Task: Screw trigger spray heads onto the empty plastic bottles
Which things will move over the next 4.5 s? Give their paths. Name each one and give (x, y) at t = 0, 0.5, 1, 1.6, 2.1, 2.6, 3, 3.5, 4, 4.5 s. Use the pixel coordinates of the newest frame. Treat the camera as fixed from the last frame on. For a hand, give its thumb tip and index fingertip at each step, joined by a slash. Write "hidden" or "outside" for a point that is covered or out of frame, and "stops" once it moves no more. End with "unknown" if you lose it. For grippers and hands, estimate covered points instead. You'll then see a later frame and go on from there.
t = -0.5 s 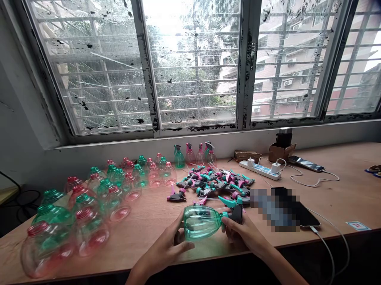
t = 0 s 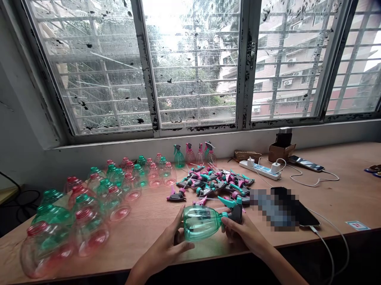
left hand: (193, 243)/(186, 204) (194, 244)/(185, 203) (192, 244)/(184, 202) (193, 244)/(185, 204) (192, 244)/(183, 203) (193, 245)/(187, 205) (187, 231)/(190, 208) (191, 238)/(186, 204) stops

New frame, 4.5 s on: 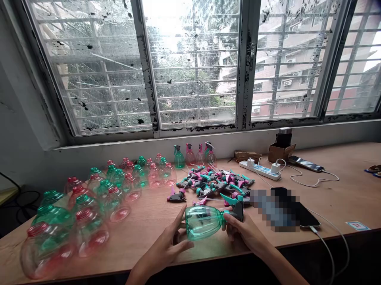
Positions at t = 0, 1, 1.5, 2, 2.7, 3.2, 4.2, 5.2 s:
right hand: (224, 213)/(223, 216) (223, 213)/(222, 217) (223, 214)/(223, 220) (223, 213)/(223, 218) (224, 213)/(224, 220) (223, 213)/(223, 220) (223, 214)/(223, 224) (223, 214)/(223, 225)

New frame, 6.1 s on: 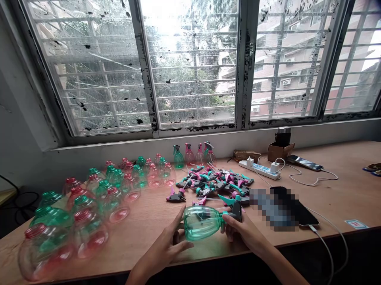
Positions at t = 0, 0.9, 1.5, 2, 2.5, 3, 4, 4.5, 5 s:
left hand: (191, 244)/(186, 205) (188, 233)/(186, 207) (192, 244)/(186, 203) (192, 245)/(186, 204) (191, 244)/(186, 205) (191, 241)/(187, 204) (190, 236)/(186, 207) (190, 243)/(185, 204) (189, 238)/(188, 208)

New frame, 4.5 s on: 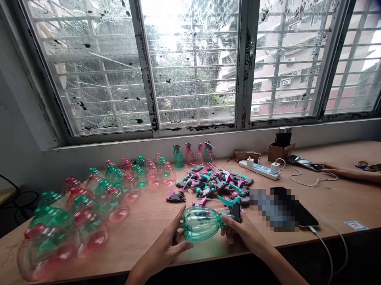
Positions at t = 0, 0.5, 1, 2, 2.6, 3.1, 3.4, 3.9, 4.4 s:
green plastic bottle: (201, 223) (200, 226) (200, 227) (197, 228) (192, 221) (222, 158) (220, 158) (220, 160) (220, 162)
teal and gray spray head: (233, 210) (233, 210) (233, 209) (230, 214) (219, 203) (232, 146) (220, 145) (219, 147) (218, 149)
left hand: (190, 244)/(184, 204) (189, 238)/(188, 209) (192, 252)/(189, 211) (192, 246)/(193, 216) (194, 243)/(183, 206) (196, 248)/(189, 207) (194, 247)/(189, 208) (196, 247)/(189, 209) (189, 232)/(181, 205)
right hand: (221, 215)/(224, 233) (222, 216)/(223, 226) (223, 215)/(234, 237) (220, 222)/(231, 234) (211, 251)/(208, 218) (220, 165)/(231, 155) (220, 160)/(227, 150) unknown

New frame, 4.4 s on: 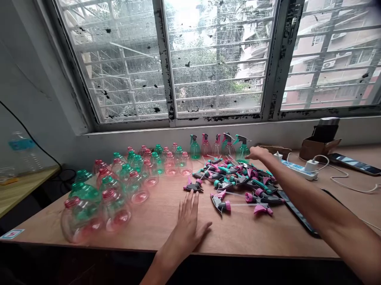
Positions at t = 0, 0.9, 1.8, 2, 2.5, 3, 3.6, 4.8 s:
pink plastic bottle: (185, 165) (184, 162) (203, 170) (219, 212) (203, 217) (218, 218) hidden hidden
pink and gray spray head: (193, 186) (191, 182) (359, 160) (357, 163) (350, 173) (292, 191) hidden (365, 282)
left hand: (207, 222)/(199, 194) (192, 159)/(190, 153) (202, 180)/(215, 155) (205, 232)/(217, 184) (191, 233)/(202, 190) (206, 238)/(201, 179) outside/(157, 190) outside/(167, 165)
right hand: (246, 155)/(247, 152) (186, 192)/(183, 185) (340, 166)/(336, 151) unknown

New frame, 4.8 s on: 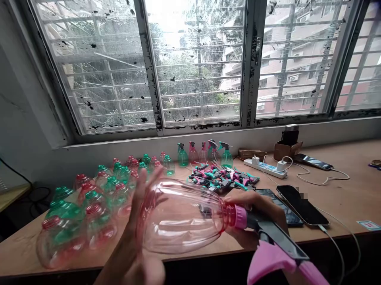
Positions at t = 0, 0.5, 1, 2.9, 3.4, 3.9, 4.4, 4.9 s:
pink plastic bottle: (182, 217) (184, 211) (188, 208) (208, 188) (217, 179) (198, 185) (185, 194) (176, 204)
pink and gray spray head: (276, 244) (274, 227) (273, 211) (277, 181) (286, 176) (277, 194) (253, 213) (250, 221)
left hand: (172, 271)/(151, 177) (172, 222)/(173, 193) (180, 236)/(158, 181) unknown
right hand: (222, 225)/(223, 203) (223, 219)/(226, 202) (231, 215)/(231, 202) (247, 184)/(244, 180) (256, 175)/(252, 172) (240, 189)/(241, 180) (218, 207)/(222, 199) (213, 211)/(218, 201)

